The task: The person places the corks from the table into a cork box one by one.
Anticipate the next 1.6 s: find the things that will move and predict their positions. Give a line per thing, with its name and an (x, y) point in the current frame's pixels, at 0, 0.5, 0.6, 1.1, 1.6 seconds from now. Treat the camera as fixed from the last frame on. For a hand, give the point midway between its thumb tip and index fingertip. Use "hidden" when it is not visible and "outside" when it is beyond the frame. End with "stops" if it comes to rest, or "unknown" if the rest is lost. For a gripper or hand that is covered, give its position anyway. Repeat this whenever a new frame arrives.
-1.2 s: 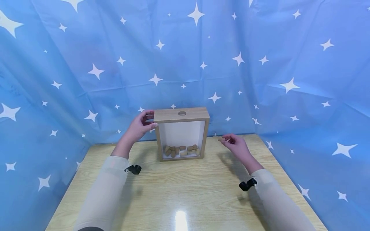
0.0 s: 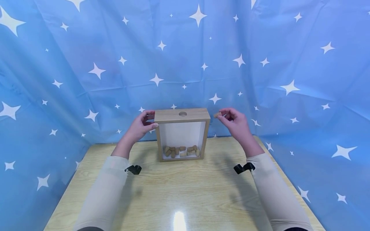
small tan cork: (217, 115) (205, 109) (202, 109) (191, 108) (185, 110)
right hand: (223, 115) (210, 108) (207, 107) (195, 106) (188, 109)

